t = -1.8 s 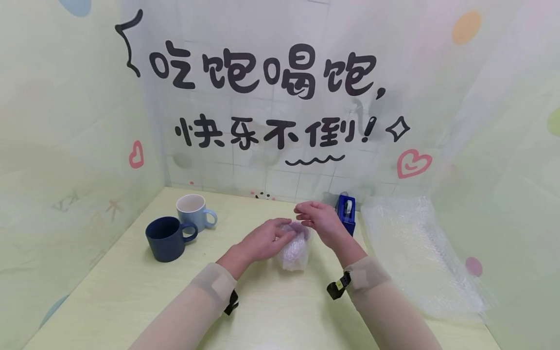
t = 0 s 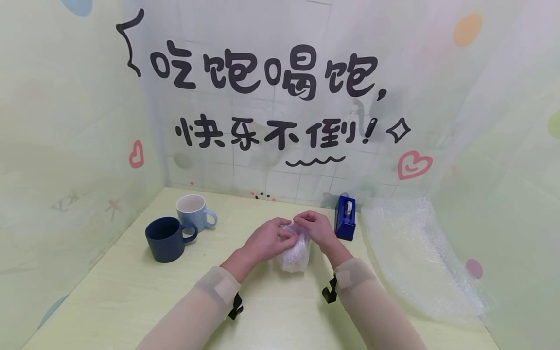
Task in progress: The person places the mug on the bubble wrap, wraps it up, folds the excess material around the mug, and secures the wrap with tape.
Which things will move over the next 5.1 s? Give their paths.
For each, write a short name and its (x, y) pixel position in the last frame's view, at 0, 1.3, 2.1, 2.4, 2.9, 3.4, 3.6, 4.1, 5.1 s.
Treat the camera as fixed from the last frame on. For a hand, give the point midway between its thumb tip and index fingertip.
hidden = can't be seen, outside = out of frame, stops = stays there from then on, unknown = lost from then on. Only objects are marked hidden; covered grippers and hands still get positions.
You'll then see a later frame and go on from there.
bubble-wrapped pink mug: (295, 249) (295, 249) (295, 249) (295, 248) (294, 245) (294, 242) (294, 241) (301, 221) (306, 207)
left hand: (287, 239) (289, 239) (290, 239) (286, 223) (282, 216) (276, 233) (276, 233) (278, 222) (284, 211)
right hand: (287, 219) (288, 224) (288, 224) (304, 217) (282, 263) (302, 255) (305, 251) (309, 228) (314, 215)

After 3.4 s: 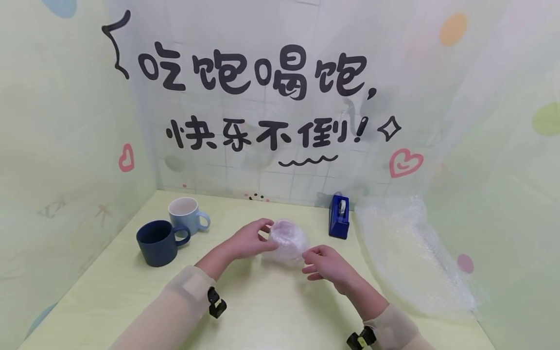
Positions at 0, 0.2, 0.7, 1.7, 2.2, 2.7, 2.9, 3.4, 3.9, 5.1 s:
bubble-wrapped pink mug: (287, 242) (287, 241) (294, 221) (299, 206) stops
clear bubble wrap sheet: (409, 256) (409, 256) (409, 256) (409, 256) (409, 256) (409, 255) (409, 255) (408, 254) (405, 257) (287, 275)
left hand: (269, 233) (269, 233) (271, 223) (277, 211) (267, 232) (243, 245) (241, 248) (238, 249) (240, 243) (243, 254)
right hand: (296, 255) (299, 251) (302, 228) (308, 215) (345, 240) unknown

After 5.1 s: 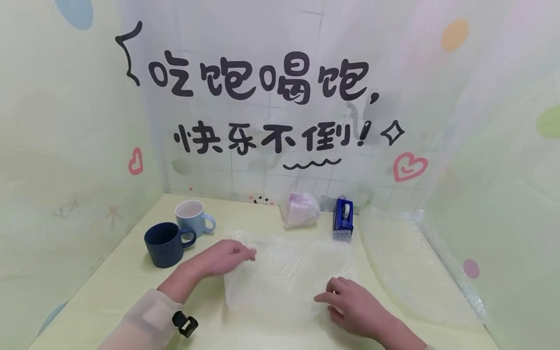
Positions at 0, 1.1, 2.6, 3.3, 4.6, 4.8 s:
dark blue mug: (164, 245) (164, 245) (167, 245) (169, 234) (296, 250) (296, 252)
left hand: (248, 255) (235, 275) (157, 236) (162, 225) (294, 245) (294, 245)
right hand: (314, 302) (317, 287) stops

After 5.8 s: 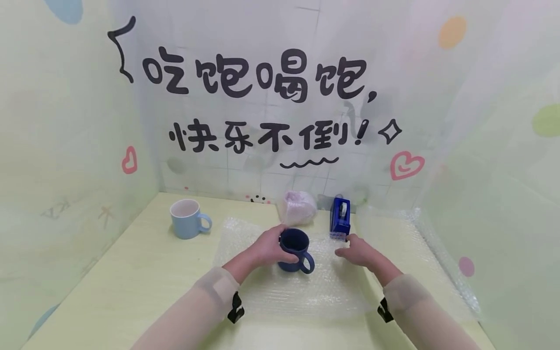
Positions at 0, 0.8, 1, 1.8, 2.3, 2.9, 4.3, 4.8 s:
left hand: (287, 244) (287, 244) (287, 245) (281, 241) (224, 221) (260, 223) (274, 252) (274, 251)
right hand: (333, 243) (316, 242) (303, 244) (296, 248) (297, 248) (297, 247) (293, 248) (291, 239)

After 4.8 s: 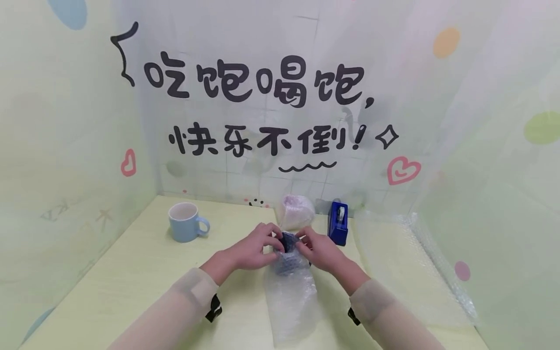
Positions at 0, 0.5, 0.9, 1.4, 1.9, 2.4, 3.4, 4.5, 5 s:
clear bubble wrap sheet: (292, 286) (295, 287) (295, 286) (297, 279) (293, 267) (287, 261) (289, 261) (293, 261) (294, 259)
left hand: (272, 254) (278, 251) (278, 251) (276, 252) (277, 251) (267, 253) (278, 241) (278, 258) (280, 256)
right hand: (289, 242) (289, 240) (287, 252) (281, 331) (278, 294) (273, 241) (282, 254) (280, 251) (284, 246)

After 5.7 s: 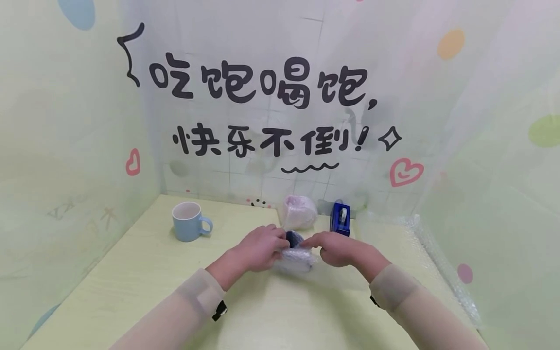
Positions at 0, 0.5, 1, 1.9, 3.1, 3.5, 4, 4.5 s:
clear bubble wrap sheet: (297, 261) (291, 270) (291, 271) (293, 270) (291, 256) stops
left hand: (276, 253) (273, 239) (282, 241) (284, 242) (282, 240) (280, 237) (284, 242) (283, 249)
right hand: (304, 247) (296, 253) (291, 253) (288, 294) (288, 247) (289, 244) (287, 254) (287, 254)

